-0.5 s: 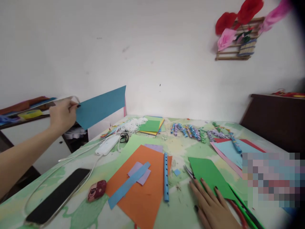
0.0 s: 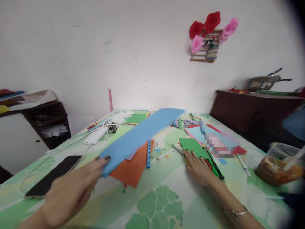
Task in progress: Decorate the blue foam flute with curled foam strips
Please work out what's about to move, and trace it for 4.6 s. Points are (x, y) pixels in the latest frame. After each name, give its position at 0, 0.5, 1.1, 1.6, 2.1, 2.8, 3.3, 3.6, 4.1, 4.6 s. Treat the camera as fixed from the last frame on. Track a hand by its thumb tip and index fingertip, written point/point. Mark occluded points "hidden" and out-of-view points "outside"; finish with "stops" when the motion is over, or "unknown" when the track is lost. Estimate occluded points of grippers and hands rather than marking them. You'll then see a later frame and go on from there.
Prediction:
large blue foam sheet: (107, 130) (168, 228) (164, 220) (168, 208) (171, 198) stops
blue foam flute: (149, 153) (149, 153) (149, 146) (133, 139) (117, 136) (126, 135) stops
orange foam sheet: (132, 165) (132, 165) (132, 165) (132, 165) (132, 165) (132, 165) (132, 165) (127, 159) (123, 155) (117, 144)
large lilac foam sheet: (140, 135) (140, 135) (140, 135) (140, 135) (140, 135) (139, 134) (165, 140) (183, 144) (183, 160) (161, 160)
blue foam strip: (116, 163) (116, 163) (116, 163) (116, 163) (116, 163) (112, 165) (112, 154) (108, 146) stops
small lilac foam piece: (131, 155) (131, 155) (131, 155) (131, 155) (131, 155) (123, 151) (113, 144) (104, 140) stops
right hand: (188, 164)/(183, 153) (213, 192)/(202, 178) outside unknown

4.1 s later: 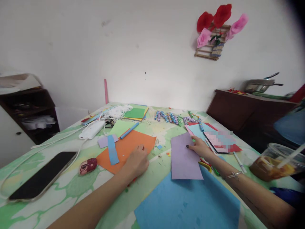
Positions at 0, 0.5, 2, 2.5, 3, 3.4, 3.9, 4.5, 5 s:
large blue foam sheet: (188, 204) (188, 204) (188, 204) (188, 204) outside (195, 228) outside (161, 195) (165, 194)
orange foam sheet: (128, 153) (119, 141) (117, 149) stops
large lilac foam sheet: (185, 157) (163, 157) (162, 147) (158, 177) (173, 180) (117, 177) (128, 161) (138, 146) (138, 146)
left hand: (144, 158)/(146, 157) (138, 142)/(138, 141) (144, 200)/(149, 176) outside/(133, 218) outside outside outside (135, 188)/(130, 181) (118, 188)/(117, 186)
right hand: (188, 146)/(187, 139) (170, 146)/(170, 141) (167, 134)/(166, 132) (167, 160)/(166, 156) (181, 161)/(180, 157) (137, 156)/(138, 154) unknown

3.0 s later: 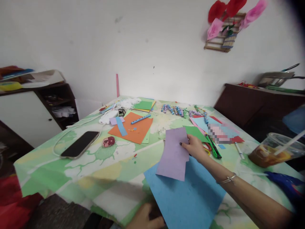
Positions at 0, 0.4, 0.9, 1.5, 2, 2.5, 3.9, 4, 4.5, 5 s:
large blue foam sheet: (186, 194) (189, 183) (178, 189) (163, 162) (166, 162) (167, 162) (172, 165) stops
large lilac foam sheet: (174, 153) (132, 146) (139, 137) (147, 127) stops
yellow-handled scissors: (206, 149) (206, 149) (206, 149) (206, 149) (206, 149) (195, 144) (195, 140) stops
left hand: (168, 220)/(171, 207) (164, 202)/(168, 196) (166, 198)/(163, 190) (145, 156)/(141, 153) (132, 156)/(131, 156) (135, 161)/(134, 160) (161, 181)/(160, 180) (168, 187)/(164, 181) (171, 196)/(174, 192) (171, 193)/(172, 192)
right hand: (183, 143)/(182, 140) (146, 136)/(147, 135) unknown

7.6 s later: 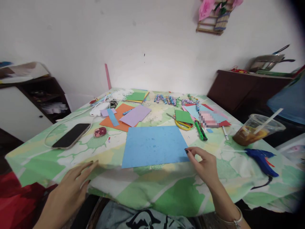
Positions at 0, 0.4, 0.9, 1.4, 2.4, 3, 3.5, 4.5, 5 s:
large blue foam sheet: (155, 145) (156, 144) (153, 143) (161, 135) stops
right hand: (188, 153)/(189, 159) (162, 164)/(158, 157) (166, 164)/(158, 161) (175, 151)/(169, 152) (170, 150)/(168, 153) (171, 150)/(166, 152) (167, 150)/(163, 151) (176, 153)/(169, 152) (176, 150)/(172, 152)

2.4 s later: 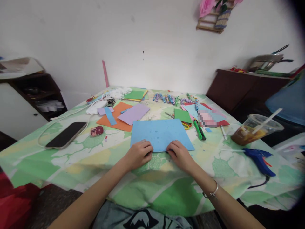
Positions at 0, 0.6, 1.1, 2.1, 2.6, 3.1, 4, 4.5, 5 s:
left hand: (151, 152)/(151, 155) (157, 150)/(155, 153) (153, 147)/(155, 151) (138, 149)/(143, 153) (134, 149)/(138, 153) (125, 149)/(129, 152) (133, 147)/(134, 149) (152, 146)/(153, 148) (152, 148)/(153, 148)
right hand: (169, 149)/(166, 153) (170, 150)/(164, 152) (166, 150)/(161, 150) (175, 152)/(168, 151) (175, 149)/(171, 152) (177, 149)/(174, 152) (174, 146)/(172, 150) (173, 145)/(174, 148) (168, 147)/(165, 148)

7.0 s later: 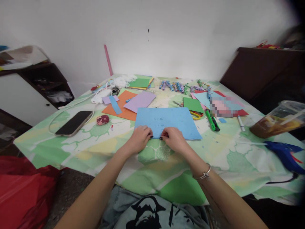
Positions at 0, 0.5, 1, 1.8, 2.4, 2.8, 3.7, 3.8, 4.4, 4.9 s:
left hand: (151, 135)/(151, 138) (152, 137)/(150, 138) (151, 136)/(147, 136) (139, 131)/(140, 130) (176, 136)/(178, 139) (177, 137)/(178, 138) (178, 137)/(179, 139) (178, 137)/(179, 139) (188, 137)/(182, 134) (187, 137)/(183, 137)
right hand: (164, 137)/(162, 138) (162, 137)/(160, 139) (162, 137)/(163, 135) (169, 137)/(170, 137) (188, 137)/(185, 139) (187, 138)/(186, 138) (192, 137)/(191, 138) (192, 136)/(193, 138) (191, 137)/(196, 136) (198, 138)/(197, 138)

